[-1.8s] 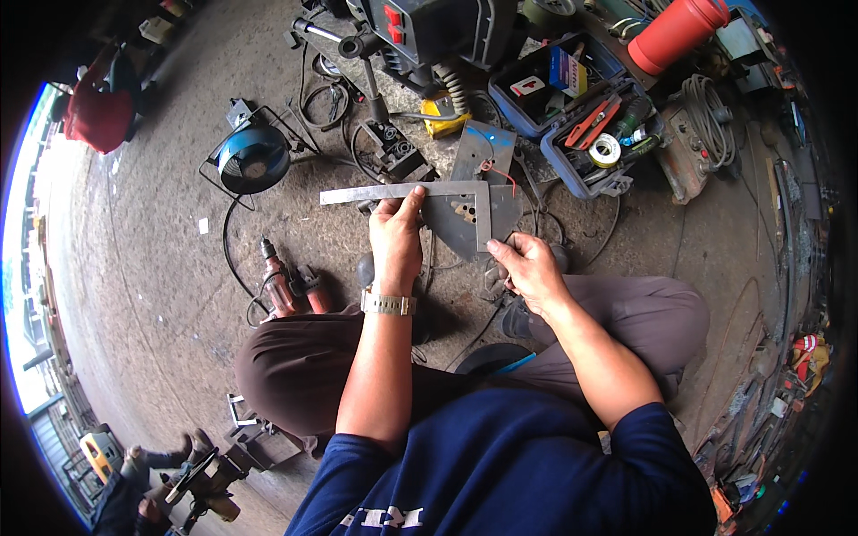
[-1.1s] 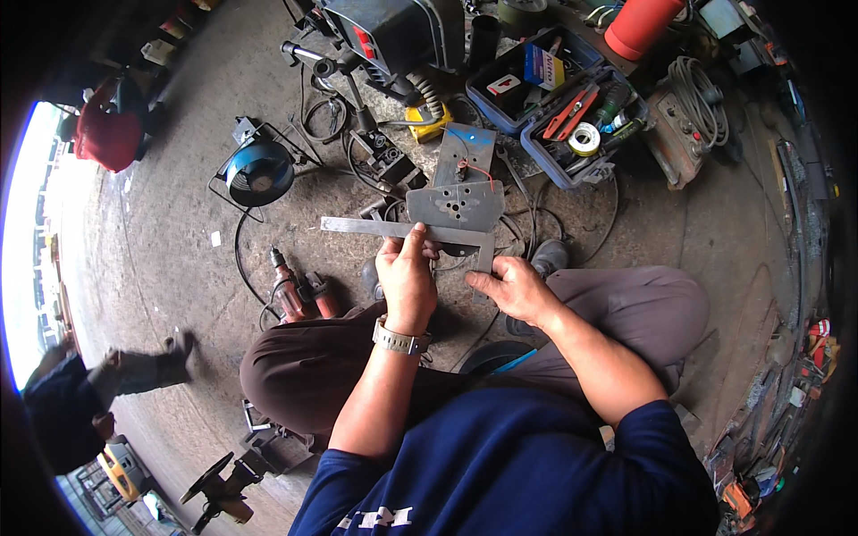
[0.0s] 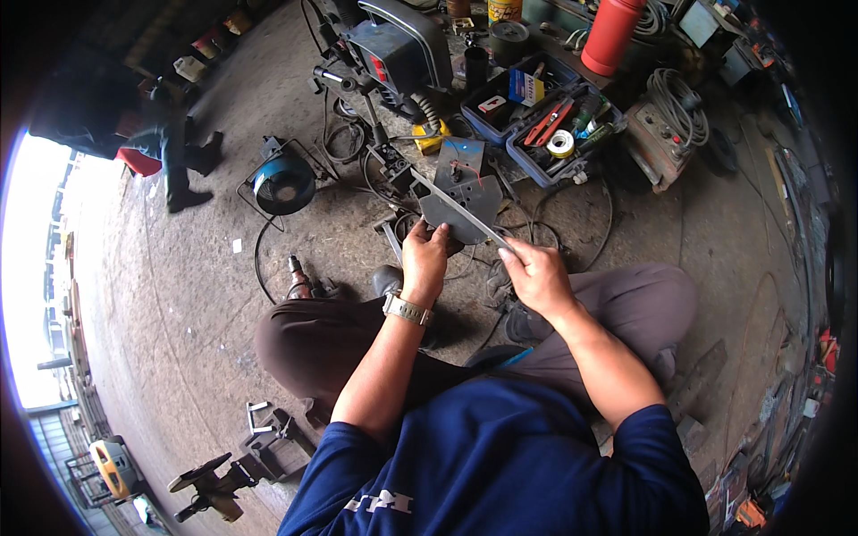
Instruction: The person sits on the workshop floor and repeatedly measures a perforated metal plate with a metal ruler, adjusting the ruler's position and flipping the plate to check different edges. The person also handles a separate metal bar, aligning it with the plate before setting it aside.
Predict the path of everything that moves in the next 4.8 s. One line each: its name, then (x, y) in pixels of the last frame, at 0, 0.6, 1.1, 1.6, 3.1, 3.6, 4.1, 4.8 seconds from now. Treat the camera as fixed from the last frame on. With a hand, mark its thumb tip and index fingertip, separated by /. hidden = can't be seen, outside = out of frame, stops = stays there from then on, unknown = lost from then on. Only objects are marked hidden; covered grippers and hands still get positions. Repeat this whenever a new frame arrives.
L-shaped steel square ruler: (464, 214) (448, 204) (439, 195) (434, 207) stops
left hand: (446, 223)/(445, 217) (457, 237)/(453, 226) (438, 218)/(417, 179) (447, 239)/(426, 190) (444, 241)/(427, 190) unknown
right hand: (504, 248)/(505, 246) (479, 245)/(478, 260) (465, 244)/(467, 253) (459, 248)/(457, 256) (463, 258)/(454, 263) (463, 257)/(458, 265) (463, 257)/(454, 262) (462, 257)/(451, 260)

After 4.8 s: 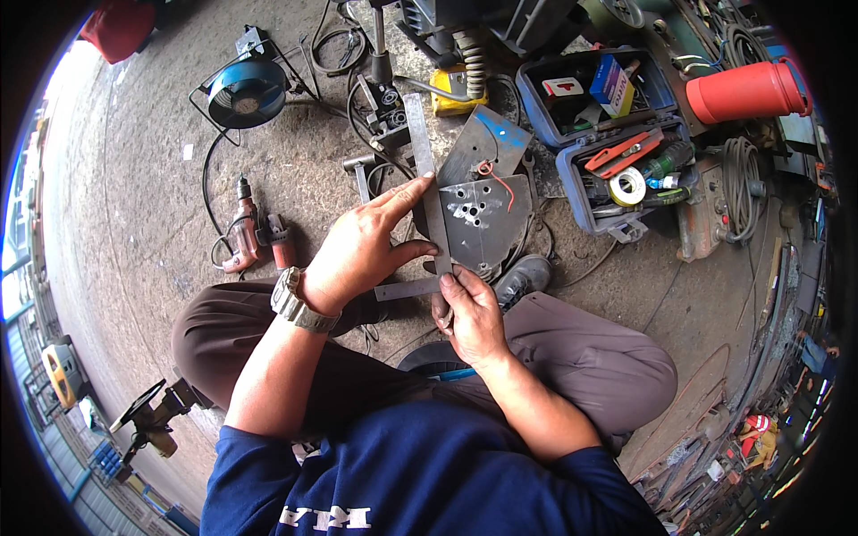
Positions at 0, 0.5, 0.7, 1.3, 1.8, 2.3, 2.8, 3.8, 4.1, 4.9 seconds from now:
L-shaped steel square ruler: (430, 197) (433, 199) (431, 202) (433, 200) (434, 198) (433, 200) (424, 201) (582, 240) (510, 232) (481, 214)
perforated grey metal plate: (476, 216) (476, 216) (476, 216) (476, 216) (476, 216) (476, 216) (476, 216) (461, 209) (459, 205) (470, 222)
small silver marking pen: hidden (450, 316) (466, 306) (461, 197) (449, 192) (462, 311) hidden hidden hidden hidden
right hand: (446, 275)/(430, 271) (448, 288)/(445, 294) (468, 307)/(461, 296) (465, 198)/(468, 191) (456, 197)/(459, 195) (467, 304)/(459, 300) (446, 276)/(441, 282) (560, 306)/(552, 318) (491, 306)/(481, 318) (455, 285)/(446, 298)

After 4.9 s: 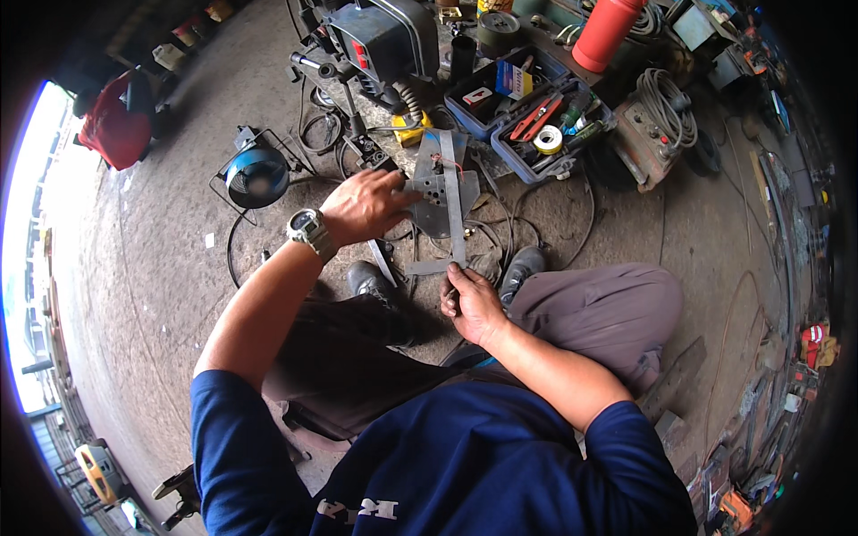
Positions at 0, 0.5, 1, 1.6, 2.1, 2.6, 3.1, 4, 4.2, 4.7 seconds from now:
small silver marking pen: hidden hidden hidden hidden hidden (478, 282) (483, 217) (470, 209) (469, 209) hidden
left hand: (405, 216)/(421, 195) (427, 249)/(443, 192) unknown
right hand: (453, 265)/(449, 278) (456, 262)/(451, 273) (458, 259)/(453, 272) (461, 258)/(455, 272) (460, 259)/(455, 272) (482, 284)/(478, 271) (486, 221)/(483, 210) (477, 215)/(472, 202) (477, 215)/(473, 204) (461, 242)/(456, 243)

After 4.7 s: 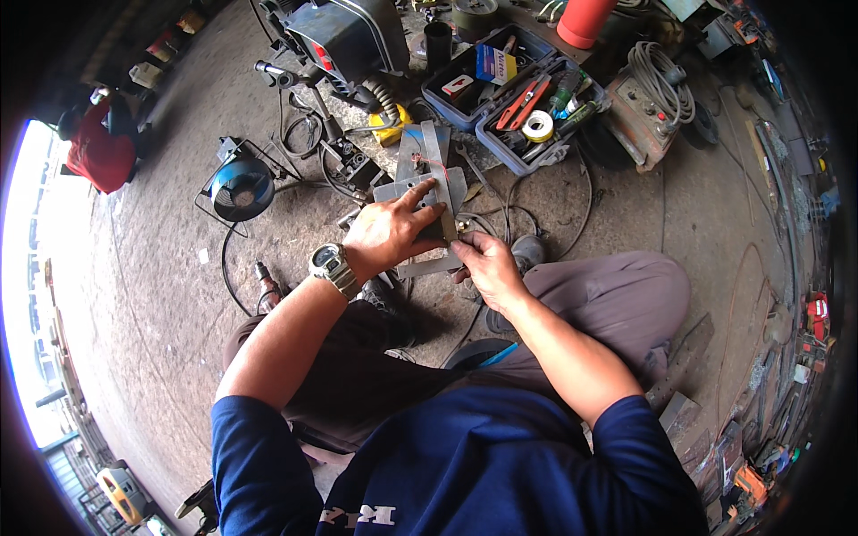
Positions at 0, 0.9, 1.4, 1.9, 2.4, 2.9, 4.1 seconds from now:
left hand: (436, 246)/(440, 207) (437, 245)/(441, 207) (434, 243)/(440, 208) (422, 222)/(435, 199) (434, 229)/(434, 181) (378, 200)/(391, 187) (433, 239)/(430, 199)
right hand: (453, 243)/(447, 245) (457, 241)/(449, 246) (480, 221)/(474, 218) (467, 231)/(464, 232) (452, 241)/(448, 248) stops

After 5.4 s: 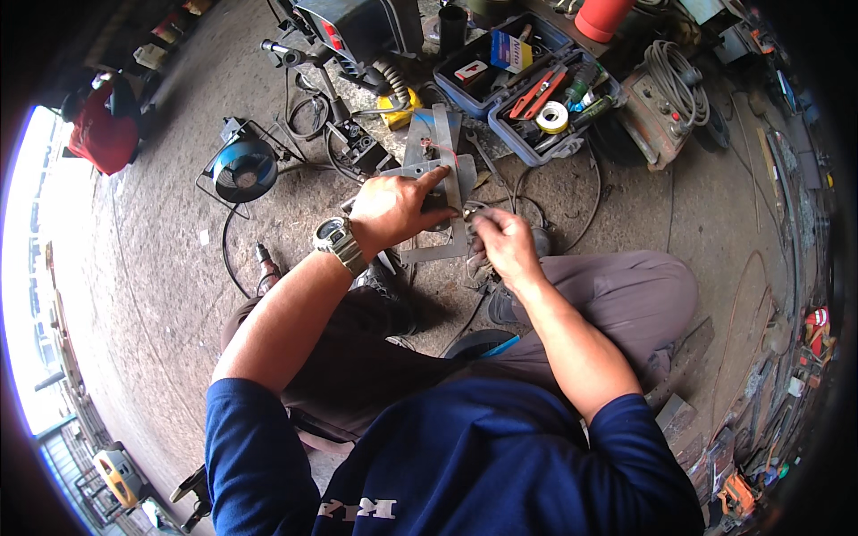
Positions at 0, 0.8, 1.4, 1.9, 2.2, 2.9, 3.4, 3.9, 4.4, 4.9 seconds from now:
L-shaped steel square ruler: (452, 182) (453, 181) (452, 184) (477, 165) (588, 73) (571, 72) (568, 74) (574, 81) (576, 75) (569, 77)
perforated grey metal plate: (437, 190) (437, 190) (437, 190) (437, 190) (437, 190) (429, 192) (431, 193) (439, 211) (471, 210) (448, 193)
small silver marking pen: (476, 213) (465, 153) (488, 231) hidden hidden hidden hidden hidden hidden hidden
left hand: (451, 217)/(443, 170) (453, 217)/(445, 170) (451, 217)/(443, 172) (382, 161)/(375, 148) (376, 215)/(376, 208) (428, 221)/(428, 210) (384, 197)/(392, 202) (403, 232)/(409, 234) (473, 261)/(474, 235) (490, 222)/(488, 213)
right hand: (476, 220)/(471, 221) (467, 152)/(470, 150) (487, 227)/(485, 221) (495, 223)/(492, 224) (598, 140)/(593, 144) (593, 111)/(587, 118) (599, 108)/(591, 112) stops

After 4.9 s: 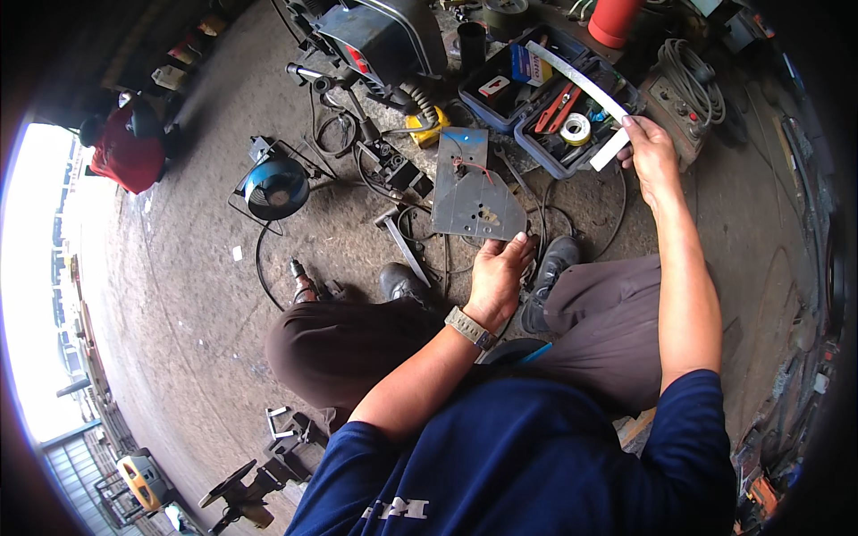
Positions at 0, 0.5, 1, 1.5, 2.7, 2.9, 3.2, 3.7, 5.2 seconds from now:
left hand: (522, 236)/(519, 226) (530, 228)/(535, 232) (519, 228)/(528, 231) (510, 232)/(519, 232) (516, 237)/(526, 238) (519, 238)/(529, 240) stops

